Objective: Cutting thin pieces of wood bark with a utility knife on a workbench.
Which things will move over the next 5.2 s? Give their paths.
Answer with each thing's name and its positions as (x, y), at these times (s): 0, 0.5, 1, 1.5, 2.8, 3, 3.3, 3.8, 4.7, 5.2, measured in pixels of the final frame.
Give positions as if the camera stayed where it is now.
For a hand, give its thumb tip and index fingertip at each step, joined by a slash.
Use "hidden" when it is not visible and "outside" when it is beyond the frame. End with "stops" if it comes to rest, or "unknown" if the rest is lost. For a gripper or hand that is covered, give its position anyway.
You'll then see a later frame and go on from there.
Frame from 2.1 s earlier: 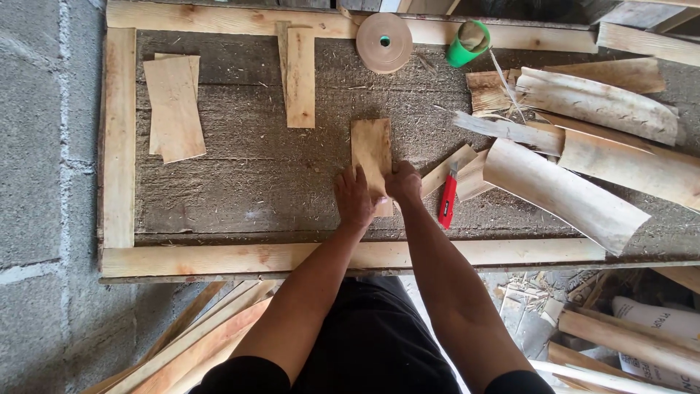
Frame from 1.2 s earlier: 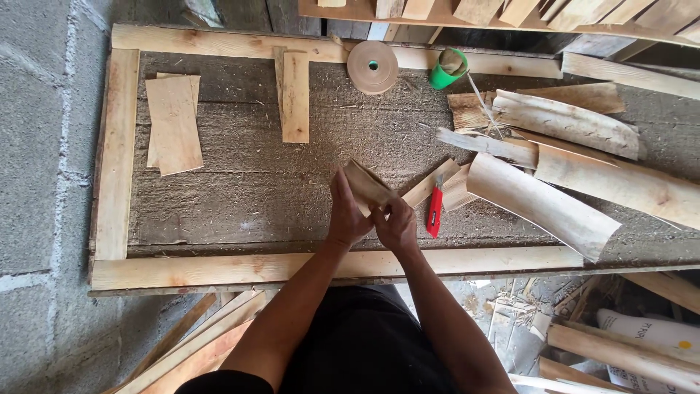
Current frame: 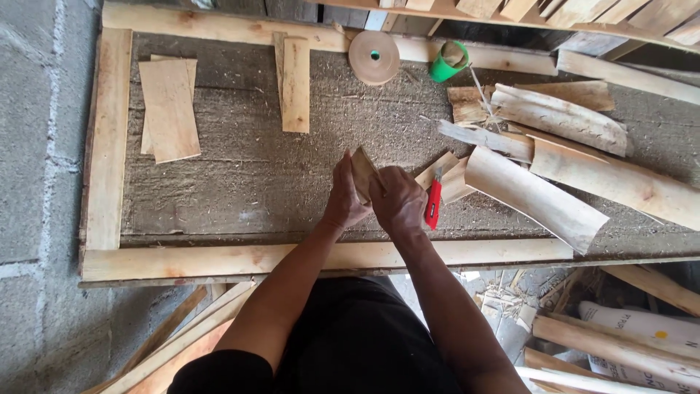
red utility knife: (434, 201) (434, 201) (434, 201) (434, 201) (434, 201) (434, 201) (434, 201) (434, 201) (434, 201) (441, 182)
plain rectangular bark piece: (363, 173) (361, 161) (343, 163) (345, 156) (342, 157) (341, 156) stops
left hand: (381, 197)/(346, 149) (330, 177)/(299, 164) (295, 175)/(292, 169) (300, 165)/(295, 161) (294, 155)/(291, 144) (294, 155)/(282, 144) (294, 156)/(286, 143) (293, 157)/(286, 145) (364, 167)/(366, 157) (368, 167)/(364, 168)
right hand: (375, 175)/(380, 180) (404, 167)/(404, 174) (384, 165)/(391, 161) (380, 162)/(391, 158) (369, 170)/(377, 152) (369, 169)/(376, 152) (367, 168)/(376, 150) (368, 170)/(375, 152) (392, 173)/(388, 162) (436, 200)/(447, 197)

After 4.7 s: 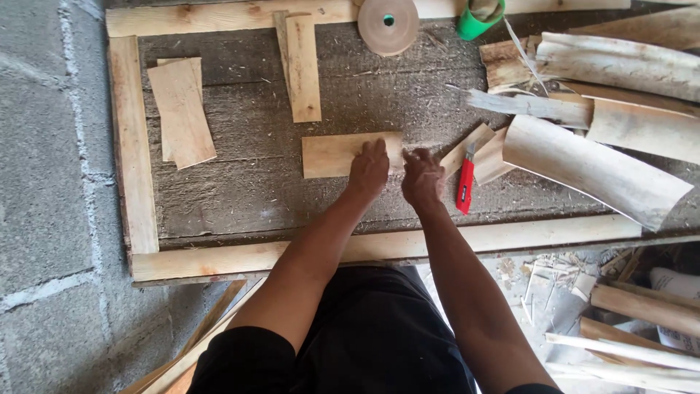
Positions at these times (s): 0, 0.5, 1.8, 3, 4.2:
red utility knife: (466, 183) (466, 173) (401, 169) stops
right hand: (409, 168)/(404, 155) (462, 193)/(475, 189) (412, 185)/(409, 162) (407, 183)/(410, 160) (406, 185)/(405, 161)

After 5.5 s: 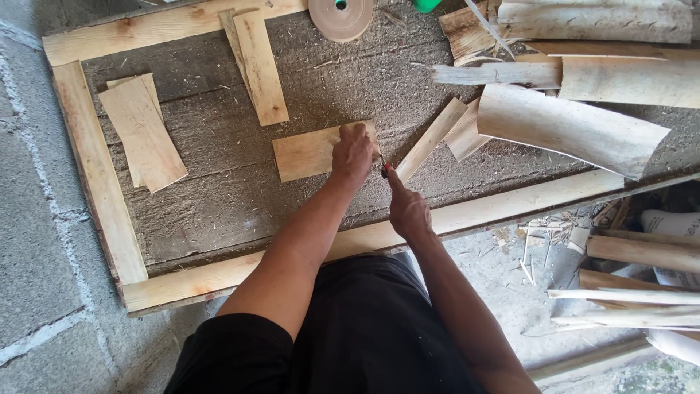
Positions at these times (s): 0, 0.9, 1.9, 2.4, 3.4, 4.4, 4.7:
red utility knife: (385, 172) (384, 156) (382, 157) (383, 164) (382, 150) (382, 164) (386, 177)
right hand: (397, 196)/(391, 167) (392, 173)/(390, 150) (391, 172)/(386, 151) (392, 181)/(389, 158) (391, 165)/(390, 142) (393, 179)/(388, 154) (397, 197)/(390, 168)

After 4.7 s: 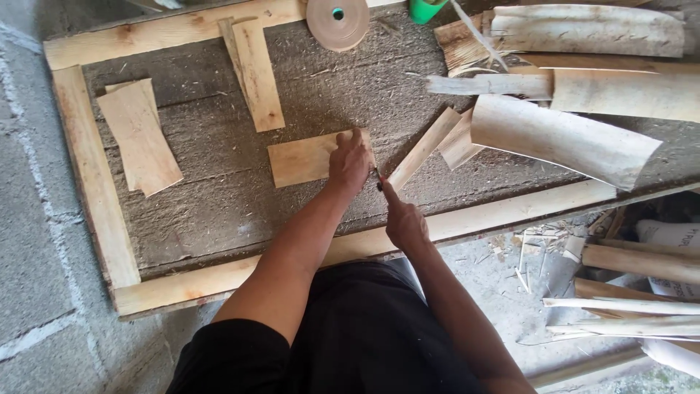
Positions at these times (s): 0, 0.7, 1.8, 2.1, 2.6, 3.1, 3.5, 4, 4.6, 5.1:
red utility knife: (381, 185) (376, 159) (382, 167) (376, 158) (376, 164) (379, 182) (382, 184) (389, 171) (388, 173) (364, 164)
plain rectangular bark piece: (318, 158) (318, 158) (319, 158) (319, 158) (321, 157) (319, 161) (321, 160) (310, 166) (291, 206) (284, 222)
left hand: (361, 163)/(355, 148) (364, 163)/(360, 144) (361, 157)/(357, 150) (356, 160)/(356, 150) (357, 158)/(358, 153) (362, 162)/(354, 155) (362, 166)/(354, 151) (353, 176)/(350, 151) (340, 211)/(335, 186) (352, 197)/(353, 173)
right hand: (391, 205)/(385, 177) (383, 174)/(381, 152) (394, 186)/(384, 159) (380, 172)/(383, 152) (387, 177)/(380, 159) (390, 195)/(381, 173) (398, 201)/(385, 176) (392, 186)/(388, 165) (394, 187)/(400, 163) (376, 180)/(372, 156)

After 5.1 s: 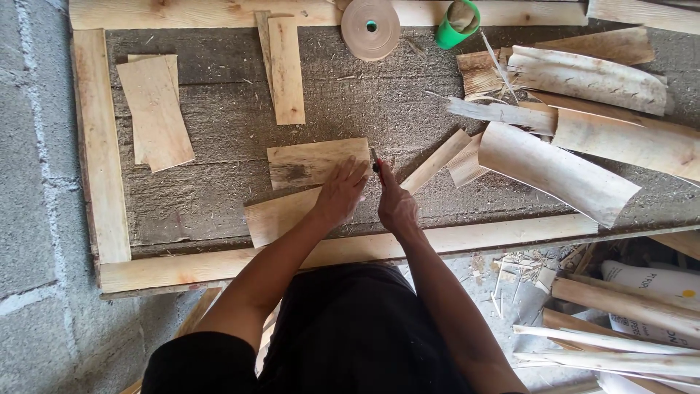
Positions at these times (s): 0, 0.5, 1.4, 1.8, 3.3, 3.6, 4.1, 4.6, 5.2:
red utility knife: (377, 167) (375, 162) (370, 162) (369, 163) (372, 170) (389, 185) (398, 190) (396, 193) (391, 203)
dark-stained rectangular bark piece: (317, 163) (314, 156) (312, 154) (313, 156) (313, 156) (316, 154) (316, 158) (173, 119) (170, 120)
left hand: (360, 198)/(364, 175) (350, 176)/(361, 164) (352, 170)/(360, 157) (351, 173)/(361, 157) (344, 175)/(361, 157) (336, 158)/(352, 148) (301, 154)/(305, 137) (152, 134)/(154, 131) (292, 179)/(282, 172)
right hand: (387, 184)/(386, 161) (384, 178)/(383, 154) (376, 179)/(379, 155) (376, 184)/(378, 155) (384, 191)/(378, 163) (390, 201)/(396, 192) (400, 205)/(405, 205) (401, 206)/(405, 207) (399, 192)/(424, 183)

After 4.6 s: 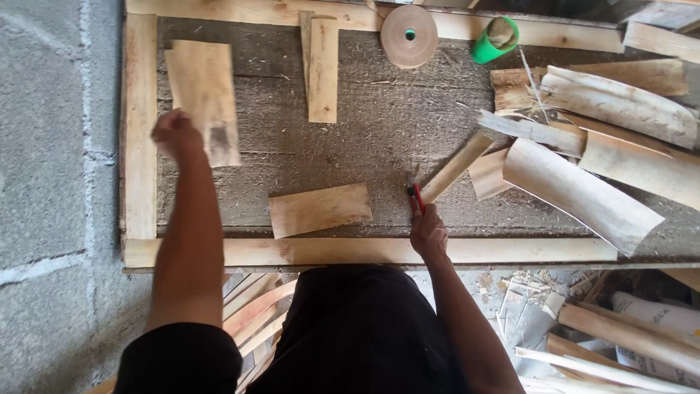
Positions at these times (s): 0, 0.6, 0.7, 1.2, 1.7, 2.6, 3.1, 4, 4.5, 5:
narrow bark strip: (455, 169) (456, 166) (457, 164) (389, 163) (350, 150) (327, 80) (328, 73) stops
large curved pale bark sheet: (582, 194) (582, 194) (582, 194) (582, 194) (582, 194) (582, 194) (582, 194) (573, 213) (541, 190) (427, 159)
left hand: (186, 116)/(188, 113) (315, 172)/(307, 165) (329, 182)/(321, 174) (380, 192)/(380, 181) (350, 170)/(351, 162) (333, 142)/(310, 107) (331, 137)/(308, 108) (347, 212)/(332, 184) (401, 204)/(395, 187) (394, 179)/(396, 175)
right hand: (420, 210)/(423, 212) (419, 196)/(445, 190) (423, 198)/(445, 193) (407, 210)/(401, 205) (426, 188)/(417, 169) (432, 187)/(430, 186) (507, 249)/(507, 243) (536, 240)/(541, 239) (507, 266)/(514, 264) (449, 235)/(459, 220)

